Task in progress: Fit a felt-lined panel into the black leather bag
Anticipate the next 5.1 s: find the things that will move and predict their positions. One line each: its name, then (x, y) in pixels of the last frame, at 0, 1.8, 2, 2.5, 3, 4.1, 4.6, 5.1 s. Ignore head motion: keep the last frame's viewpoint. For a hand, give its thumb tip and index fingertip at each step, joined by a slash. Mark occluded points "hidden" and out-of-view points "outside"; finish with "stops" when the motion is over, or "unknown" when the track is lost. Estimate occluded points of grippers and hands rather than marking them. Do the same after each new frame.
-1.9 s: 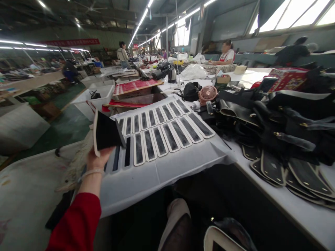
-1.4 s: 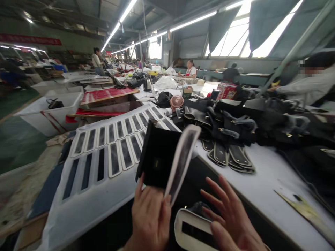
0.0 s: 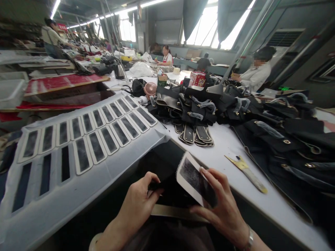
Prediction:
black panel with white-edged felt strip: (183, 183) (173, 199) (173, 199) (180, 200) stops
black leather bag: (175, 222) (169, 211) (169, 213) (171, 217) hidden hidden (172, 208) (172, 210)
left hand: (159, 189)/(158, 185) (148, 188)/(160, 192) stops
right hand: (193, 204)/(203, 171) (181, 204)/(170, 193) (181, 202)/(170, 193) (172, 204)/(170, 204) (165, 211)/(159, 196) (165, 210)/(161, 202) (157, 210)/(152, 197) (172, 212)/(160, 201)

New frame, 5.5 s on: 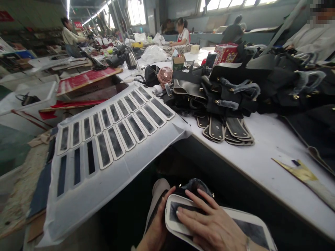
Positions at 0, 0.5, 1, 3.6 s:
right hand: (196, 235)/(178, 217) (191, 228)/(176, 214) (194, 228)/(178, 211) unknown

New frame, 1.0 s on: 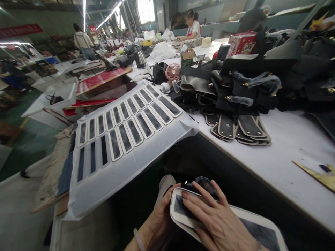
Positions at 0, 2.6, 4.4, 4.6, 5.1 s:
black panel with white-edged felt strip: (224, 223) hidden (226, 220) (218, 213) (225, 215)
black leather bag: (209, 234) hidden hidden (208, 195) (214, 195)

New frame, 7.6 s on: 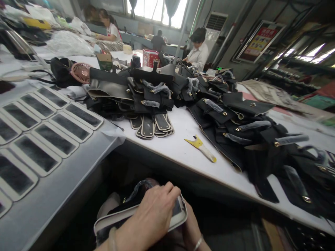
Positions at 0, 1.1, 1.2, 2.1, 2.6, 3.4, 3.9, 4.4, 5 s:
black panel with white-edged felt strip: (140, 222) (148, 220) (147, 220) (146, 215) (146, 217) (144, 221) (148, 215) (147, 219) (148, 214)
black leather bag: (137, 209) (147, 215) (147, 215) (146, 210) (146, 211) (142, 200) (146, 196) (141, 202) (137, 199)
left hand: (170, 203)/(179, 200) (175, 195)/(181, 195) (175, 195)/(180, 194) (175, 195)/(179, 198) (172, 196)/(181, 196) (138, 209)/(147, 194) (138, 208)/(144, 195) (139, 208)/(142, 195) (153, 205)/(164, 191)
right hand: (174, 194)/(171, 200) (178, 195)/(181, 210) (177, 196)/(180, 210) (179, 198)/(173, 212) (174, 200)/(178, 213) (178, 174)/(160, 188) (139, 179)/(141, 183) (146, 198)/(146, 203) (144, 186)/(147, 188)

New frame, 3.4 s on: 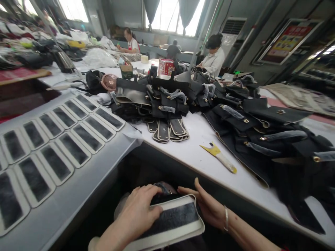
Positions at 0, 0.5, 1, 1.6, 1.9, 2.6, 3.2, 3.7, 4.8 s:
black panel with white-edged felt strip: (162, 222) (166, 217) (165, 221) (165, 215) (167, 214) (164, 217) (163, 222) (164, 222) (156, 227)
black leather bag: (160, 201) (163, 198) (159, 203) (153, 200) (160, 195) (149, 203) (160, 202) (152, 206) (132, 242)
left hand: (157, 209)/(164, 196) (156, 208)/(161, 197) (157, 208)/(160, 196) (170, 207)/(181, 196) (170, 205)/(184, 194) (174, 211)/(183, 199) (161, 210)/(169, 196) (138, 197)/(139, 204) (140, 200)/(144, 203)
right hand: (195, 180)/(176, 192) (156, 181)/(157, 185) (163, 200)/(163, 205) (158, 189)/(161, 192) unknown

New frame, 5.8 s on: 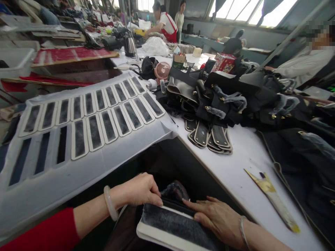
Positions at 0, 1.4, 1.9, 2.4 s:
black panel with white-edged felt strip: (179, 229) (178, 222) (183, 220) (180, 224)
black leather bag: (173, 206) (181, 210) (186, 207) (183, 218)
left hand: (160, 205)/(160, 209) outside/(202, 250) (207, 242)/(203, 250) (206, 241)/(204, 247)

